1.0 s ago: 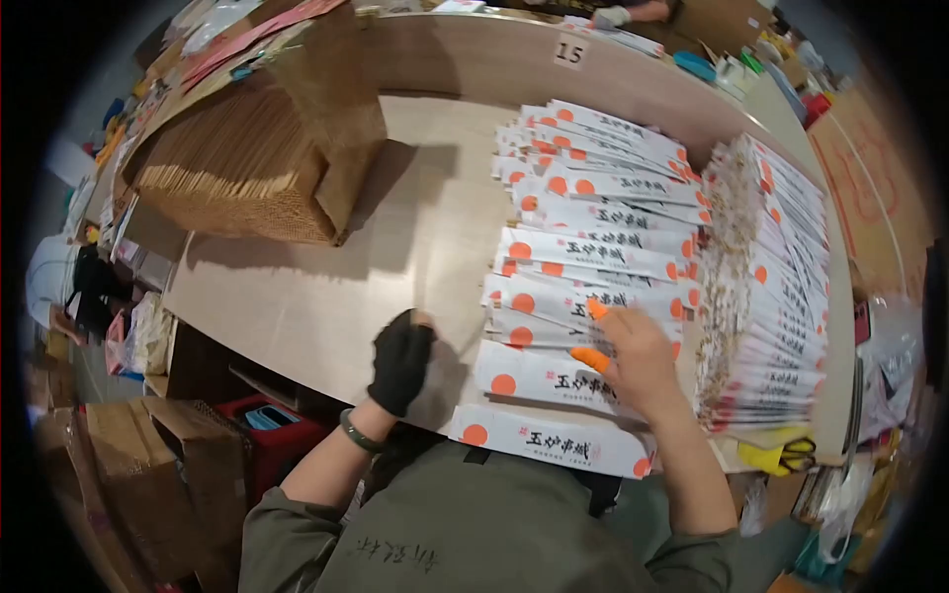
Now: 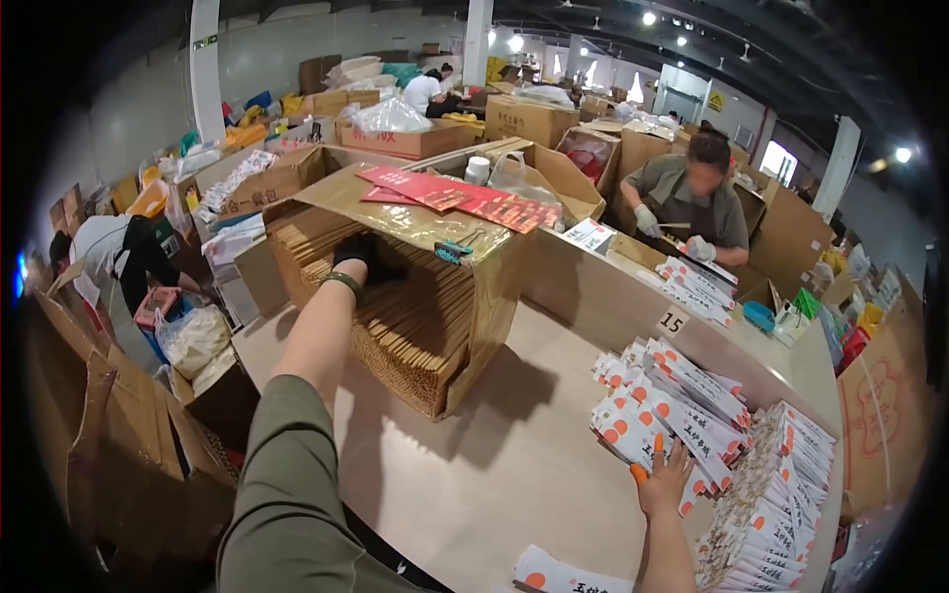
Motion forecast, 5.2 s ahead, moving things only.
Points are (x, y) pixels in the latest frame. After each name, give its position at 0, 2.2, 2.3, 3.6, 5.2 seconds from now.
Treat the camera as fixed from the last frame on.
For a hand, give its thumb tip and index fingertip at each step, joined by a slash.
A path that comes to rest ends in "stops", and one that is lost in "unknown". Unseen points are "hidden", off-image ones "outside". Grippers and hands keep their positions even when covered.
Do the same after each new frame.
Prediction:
bundle of bamboo chopsticks: hidden hidden hidden (396, 308) (479, 495)
loose pile of sleeved chopsticks: (667, 408) (655, 404) (658, 404) (670, 408) (665, 436)
left hand: (401, 271)/(375, 238) (332, 237)/(322, 213) (343, 238)/(333, 216) (384, 314)/(361, 300) (434, 488)/(447, 508)
right hand: (634, 471)/(662, 440) (638, 480)/(663, 445) (643, 481)/(669, 447) (637, 470)/(666, 437) (453, 509)/(471, 487)

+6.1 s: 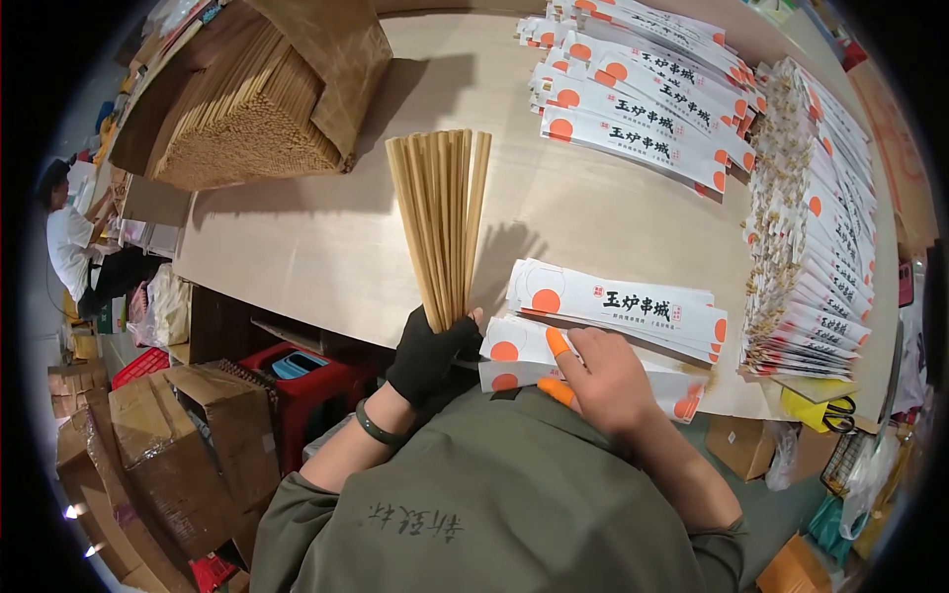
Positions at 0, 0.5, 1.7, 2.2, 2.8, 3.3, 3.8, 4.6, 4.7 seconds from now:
bundle of bamboo chopsticks: (440, 230) (463, 233) (389, 245) (409, 171) (473, 233) (516, 163) (507, 171) (415, 195) (409, 193)
stack of white paper sleeves: (620, 307) (620, 307) (620, 307) (620, 307) (620, 307) (626, 282) stops
white printed chopstick sleeve: hidden hidden (602, 311) (637, 324) (609, 218) stops
left hand: (479, 314)/(472, 320) (491, 327)/(486, 325) (420, 336)/(417, 335) (478, 289)/(483, 285) (480, 331)/(486, 309) (522, 259)/(509, 251) (521, 260)/(517, 252) (440, 274)/(436, 267) (433, 275)/(430, 271)
right hand: (554, 386)/(557, 344) (554, 383)/(558, 349) (604, 325)/(623, 329) (559, 326)/(559, 303) (586, 388)/(589, 342) (619, 316)/(607, 260) (612, 314)/(595, 260) (570, 301)/(571, 286) (570, 299)/(576, 283)

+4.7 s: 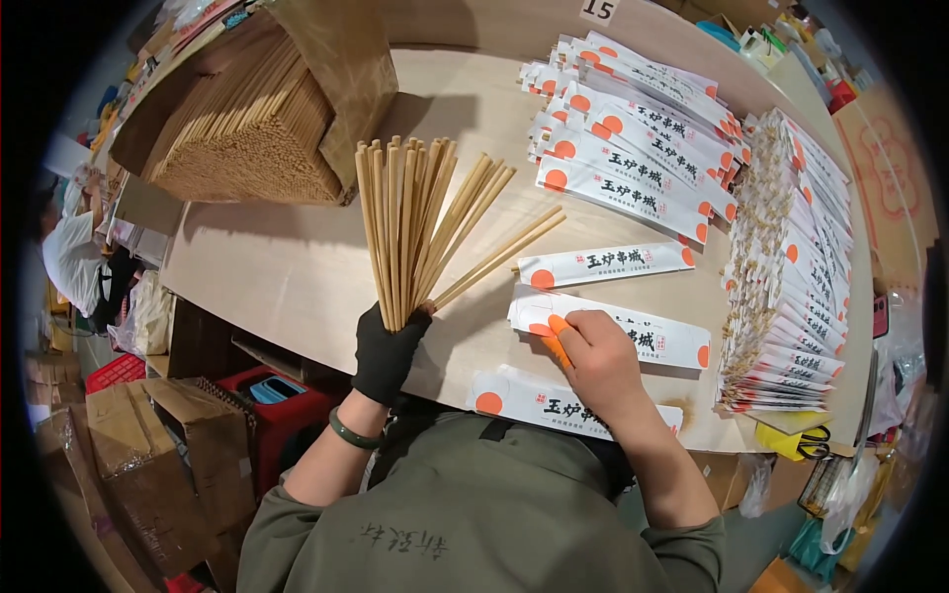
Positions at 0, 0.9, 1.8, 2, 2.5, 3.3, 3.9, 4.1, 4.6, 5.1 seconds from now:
bundle of bamboo chopsticks: (406, 233) (419, 181) (398, 215) (389, 225) (425, 208) (415, 218) (469, 178) (436, 181) (420, 214) (459, 217)
white printed chopstick sleeve: (611, 329) (611, 313) (618, 262) (618, 262) (618, 262) hidden hidden hidden hidden hidden
white printed chopstick sleeve: hidden hidden (612, 328) (594, 318) (623, 323) (641, 253) stops
white printed chopstick sleeve: hidden hidden hidden hidden hidden (593, 316) (602, 299) (626, 276) stops
white printed chopstick sleeve: hidden hidden hidden hidden hidden hidden hidden hidden (593, 309) (624, 322)
left hand: (425, 315)/(421, 311) (483, 296)/(491, 291) (428, 299)/(423, 300) (418, 310)/(408, 308) (421, 301)/(411, 292) (422, 299)/(411, 301) (503, 284)/(507, 275) (447, 269)/(439, 268) (426, 301)/(420, 296) (437, 295)/(434, 277)
right hand: (557, 344)/(563, 330) (521, 340)/(518, 319) (569, 350)/(569, 332) (581, 327)/(590, 321) (568, 331)/(571, 318) (576, 327)/(590, 325) (514, 331)/(520, 308) (572, 339)/(568, 306) (579, 324)/(593, 321) (559, 323)/(568, 312)

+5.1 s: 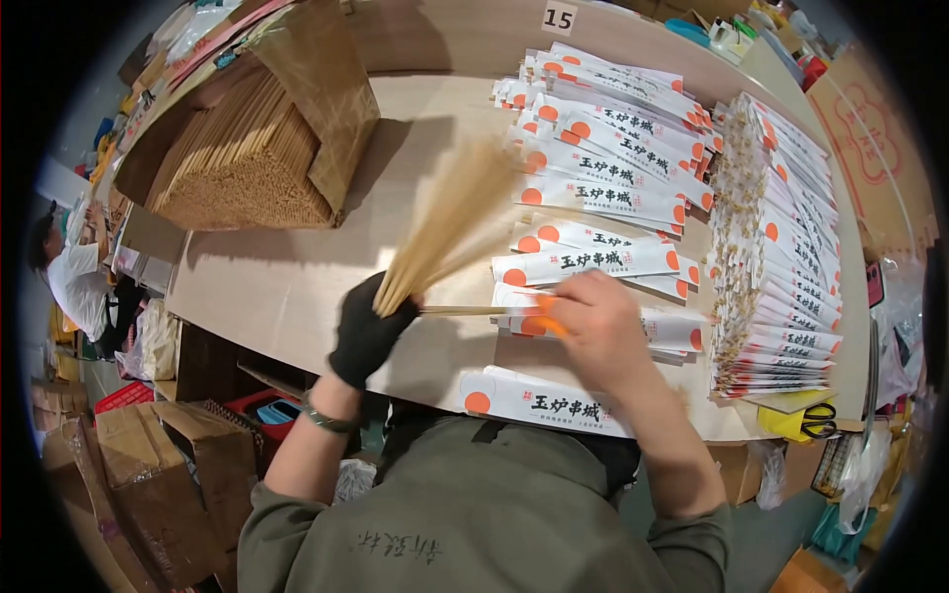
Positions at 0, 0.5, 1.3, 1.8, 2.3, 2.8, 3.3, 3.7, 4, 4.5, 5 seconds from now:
bundle of bamboo chopsticks: (437, 230) (396, 213) (411, 197) (436, 231) (415, 244) (432, 176) (403, 225) (404, 244) (400, 231) (422, 233) (436, 198)
white printed chopstick sleeve: (593, 310) (609, 242) (609, 242) (609, 242) (609, 242) (609, 242) (609, 242) hidden hidden hidden hidden
white printed chopstick sleeve: hidden (597, 323) (574, 304) (635, 285) (635, 285) (635, 285) (635, 285) (635, 285) hidden hidden hidden
white printed chopstick sleeve: hidden hidden hidden (597, 323) (589, 291) (583, 267) (598, 257) stops
white printed chopstick sleeve: hidden hidden hidden hidden hidden hidden (570, 319) (590, 303) (590, 300) (607, 315) (607, 255)
left hand: (422, 303)/(420, 288) (429, 279)/(423, 291) (474, 288)/(482, 276) (426, 291)/(419, 286) (407, 325)/(404, 316) (464, 262)/(467, 255) (418, 301)/(415, 303) (392, 323)/(389, 315) (382, 313)/(378, 310) (398, 303)/(394, 298) (442, 271)/(440, 273)
right hand: (538, 321)/(546, 309) (557, 344)/(555, 331) (497, 332)/(490, 303) (560, 348)/(558, 332) (579, 303)/(591, 300) (529, 302)/(530, 281) (559, 334)/(569, 327) (582, 311)/(594, 308) (585, 316)/(593, 301) (575, 321)/(574, 309) (548, 345)/(547, 329)

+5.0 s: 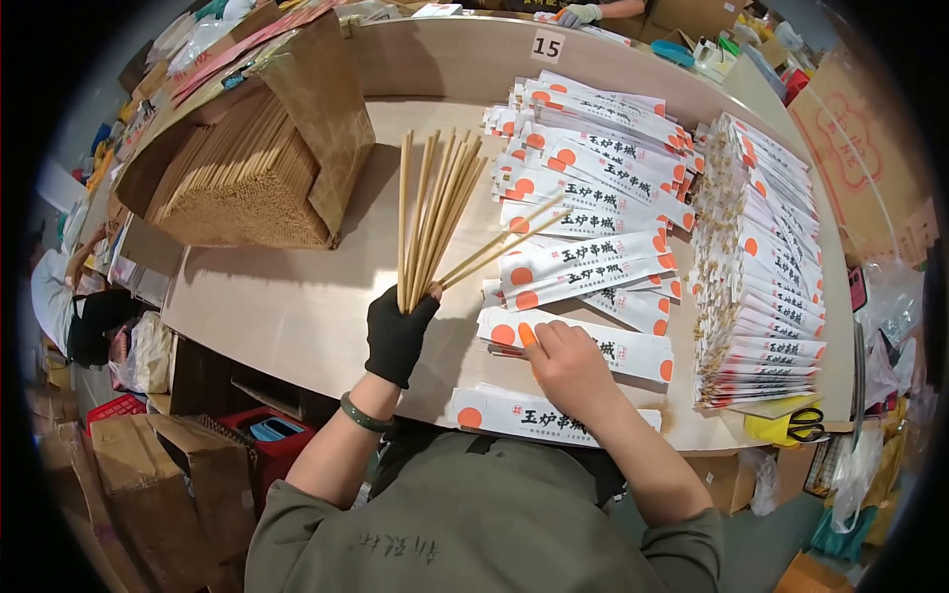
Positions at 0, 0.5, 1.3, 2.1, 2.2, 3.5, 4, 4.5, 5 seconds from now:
bundle of bamboo chopsticks: (430, 222) (376, 249) (387, 193) (407, 227) (405, 226) (379, 254) (405, 234) (395, 229) (369, 252)
white printed chopstick sleeve: (578, 341) (558, 320) (569, 309) (598, 274) stops
white printed chopstick sleeve: hidden hidden hidden (579, 347) (581, 346) (570, 303) (563, 318) (569, 255) (569, 255)
white printed chopstick sleeve: hidden hidden hidden hidden hidden hidden hidden (578, 344) (572, 307)
left hand: (435, 292)/(433, 294) (392, 322)/(390, 326) (435, 279)/(443, 277) (415, 305)/(418, 297) (413, 305)/(418, 299) (372, 326)/(369, 322) (414, 311)/(430, 311) (411, 294)/(417, 298) (390, 328)/(388, 327)
right hand: (537, 362)/(535, 347) (550, 336)/(563, 337) (529, 319)/(529, 309) (533, 369)/(528, 353) (534, 369)/(530, 356) (564, 328)/(569, 323) (511, 338)/(508, 322) (536, 368)/(530, 351) (560, 324)/(573, 324)

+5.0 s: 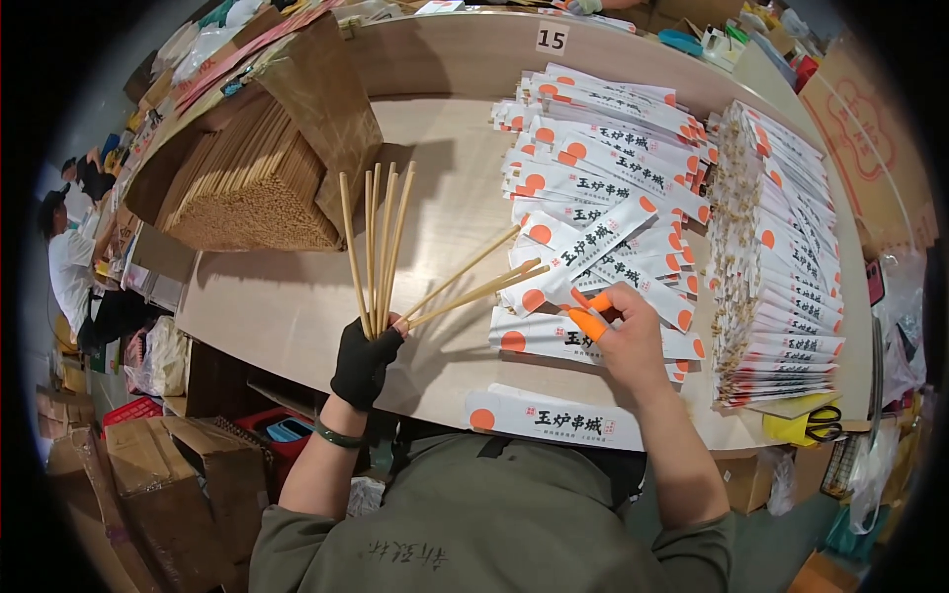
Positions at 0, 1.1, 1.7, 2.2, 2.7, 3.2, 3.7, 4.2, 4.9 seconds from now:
bundle of bamboo chopsticks: (378, 252) (374, 216) (374, 243) (473, 238) (375, 264) (375, 259) (435, 277) (439, 227) (437, 259)
white printed chopstick sleeve: (586, 304) hidden (590, 263) hidden hidden hidden hidden hidden hidden
white printed chopstick sleeve: hidden hidden hidden (574, 347) (576, 294) (589, 321) (605, 336) (603, 284) (603, 284)
left hand: (401, 328)/(399, 327) (410, 280)/(419, 268) (390, 309)/(386, 305) (437, 304)/(444, 304) (394, 334)/(394, 334) (382, 330)/(380, 330) (396, 325)/(395, 325) (433, 294)/(439, 294) (430, 322)/(433, 330)
right hand: (573, 321)/(587, 322) (484, 398)/(471, 373) (582, 296)/(582, 284) (559, 363)/(557, 356) (567, 313)/(581, 318) (581, 336)/(586, 325) (568, 345)/(564, 331) (549, 357)/(543, 337) (552, 366)/(540, 337)

